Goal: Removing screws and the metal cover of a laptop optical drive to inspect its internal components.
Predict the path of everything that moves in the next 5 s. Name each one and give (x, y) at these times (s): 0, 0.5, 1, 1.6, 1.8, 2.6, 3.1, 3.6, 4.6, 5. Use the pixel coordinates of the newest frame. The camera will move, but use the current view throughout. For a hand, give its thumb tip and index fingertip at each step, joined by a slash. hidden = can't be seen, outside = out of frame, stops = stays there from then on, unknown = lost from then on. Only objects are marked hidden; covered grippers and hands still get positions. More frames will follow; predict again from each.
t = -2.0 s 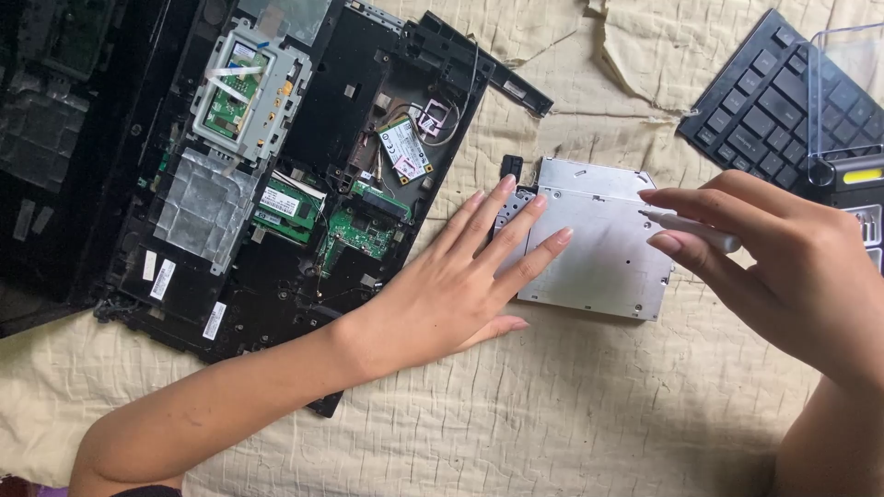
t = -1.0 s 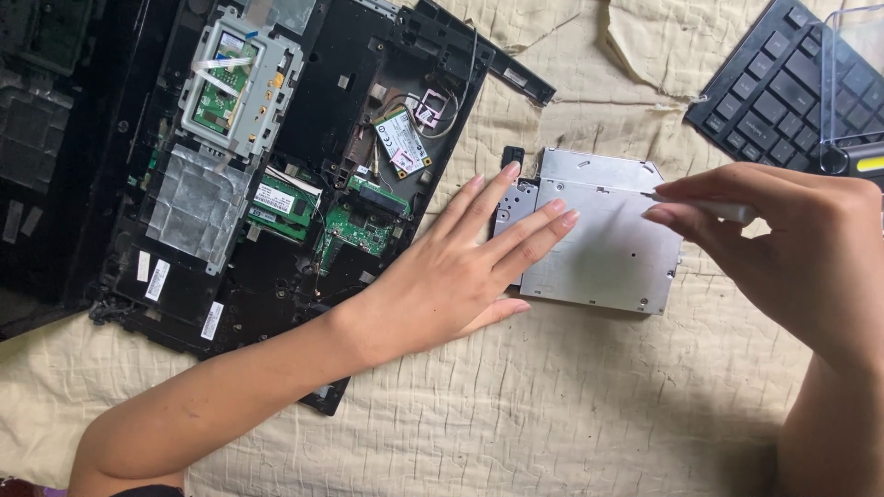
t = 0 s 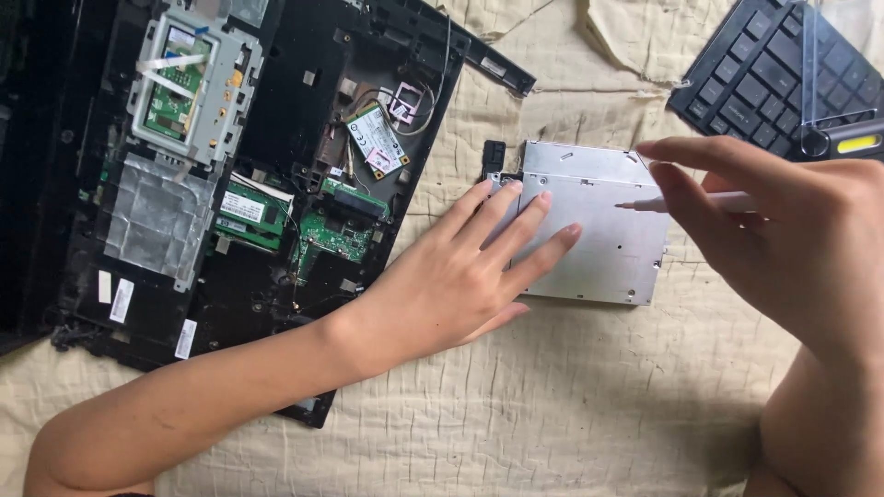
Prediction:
white precision screwdriver: (704, 203) (741, 106) (693, 147) (617, 170) (605, 179) hidden hidden hidden hidden hidden
left hand: (526, 305)/(572, 219) (518, 305)/(564, 228) (519, 303)/(559, 224) (504, 283)/(551, 226) (489, 290)/(539, 233) (485, 271)/(499, 225) stops
right hand: (671, 166)/(660, 139) (671, 111)/(685, 26) (645, 126)/(633, 107) (572, 155)/(558, 137) (556, 165)/(545, 147) (514, 163)/(490, 146) (525, 188)/(504, 153) (524, 186)/(481, 144) outside (671, 488)/outside

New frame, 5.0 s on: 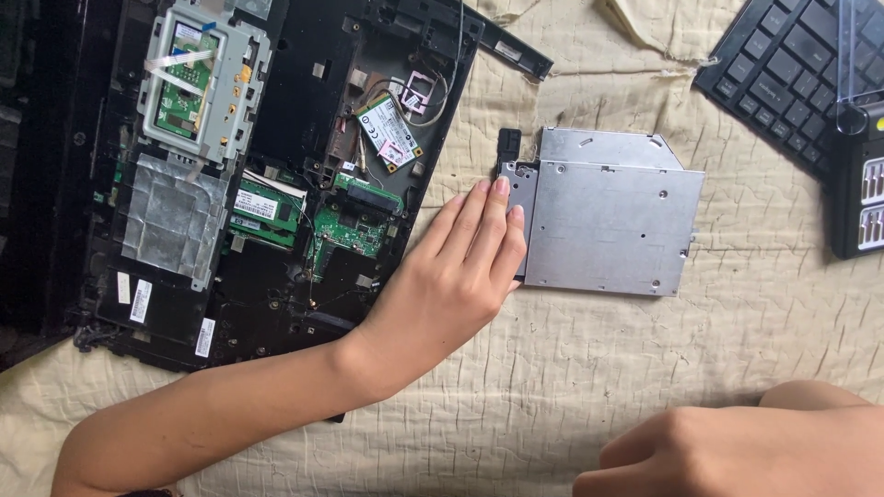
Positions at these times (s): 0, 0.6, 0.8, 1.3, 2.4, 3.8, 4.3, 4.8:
right hand: (677, 468)/(634, 478) (634, 494)/(654, 489) outside/(657, 486) (659, 474)/(618, 480) (654, 487)/(634, 482) (676, 458)/(618, 471) (635, 492)/(629, 486) outside

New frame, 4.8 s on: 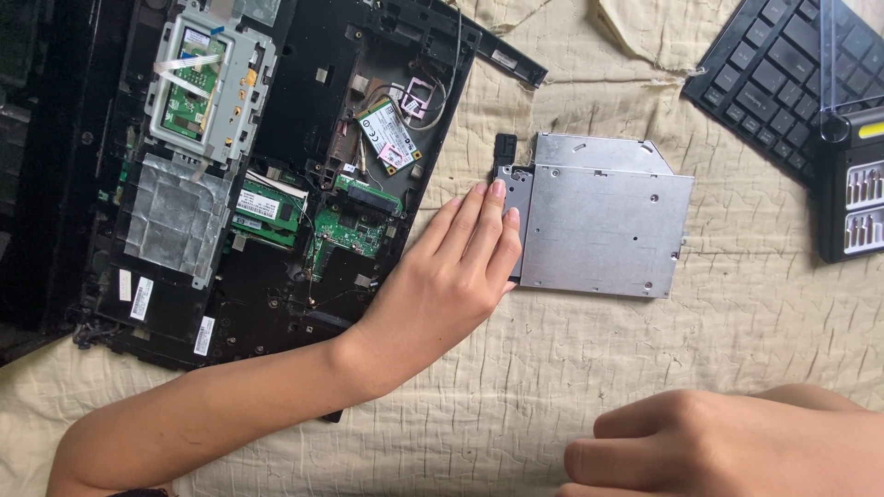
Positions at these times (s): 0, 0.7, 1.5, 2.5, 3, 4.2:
left hand: (486, 251)/(510, 212) (492, 255)/(508, 211) (500, 258)/(514, 202) (496, 264)/(515, 202) (495, 263)/(514, 200) (501, 275)/(517, 195)
right hand: outside (608, 495)/(625, 496) (650, 459)/(615, 465) (654, 463)/(624, 472) (639, 472)/(636, 481) (578, 206)/(563, 176)

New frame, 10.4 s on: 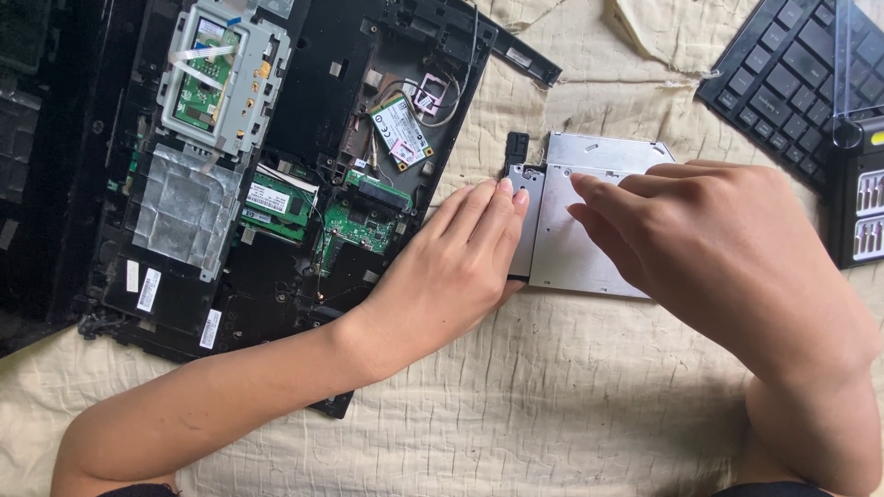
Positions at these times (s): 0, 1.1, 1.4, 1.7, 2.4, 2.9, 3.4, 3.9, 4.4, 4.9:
white precision screwdriver: hidden (633, 202) hidden hidden hidden hidden hidden hidden (715, 176) (779, 260)
left hand: (516, 272)/(520, 191) (514, 276)/(520, 197) (516, 284)/(518, 196) (520, 289)/(522, 200) (522, 289)/(522, 201) (518, 290)/(521, 202) (516, 288)/(520, 204) (425, 189)/(401, 76) (260, 127)/outside (502, 299)/(545, 253)
right hand: (591, 208)/(584, 182) (617, 182)/(567, 145) (544, 440)/(470, 402) (695, 463)/(644, 478) (691, 448)/(654, 471) (645, 496)/outside (645, 491)/(652, 494) (610, 227)/(560, 161) (697, 194)/(690, 155) (794, 231)/(804, 197)

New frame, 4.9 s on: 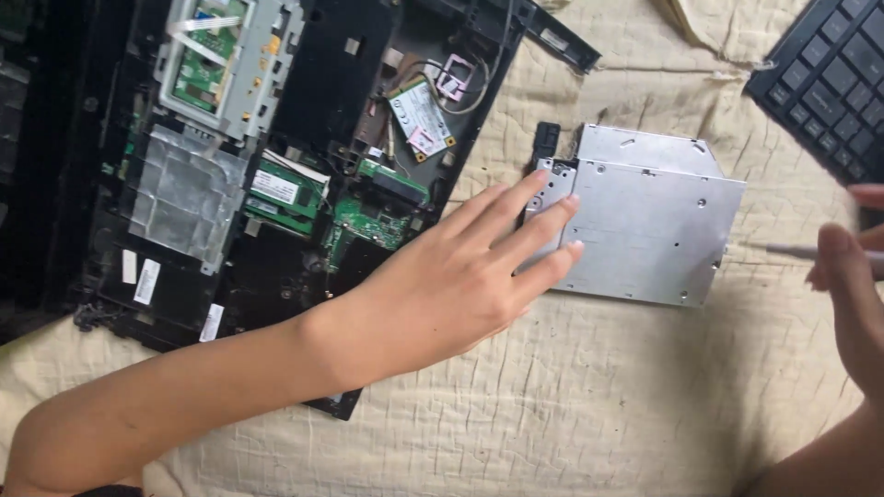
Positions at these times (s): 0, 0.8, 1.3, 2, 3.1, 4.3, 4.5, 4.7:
silver laptop optical drive: (633, 215) (619, 224) (616, 228) (686, 280) (609, 195) stops
white precision screwdriver: (822, 254) (740, 314) (696, 318) hidden hidden hidden hidden hidden
left hand: (521, 289)/(571, 242) (525, 260)/(493, 230) (511, 242)/(504, 234) (520, 246)/(528, 244) (541, 298)/(576, 242) (522, 294)/(576, 238) stops
right hand: (844, 223)/(857, 186) (719, 281)/(702, 266) (683, 279)/(670, 269) (737, 296)/(760, 239) (717, 244)/(770, 255) (702, 228)/(716, 228) (705, 247)/(690, 195) (703, 258)/(674, 209)

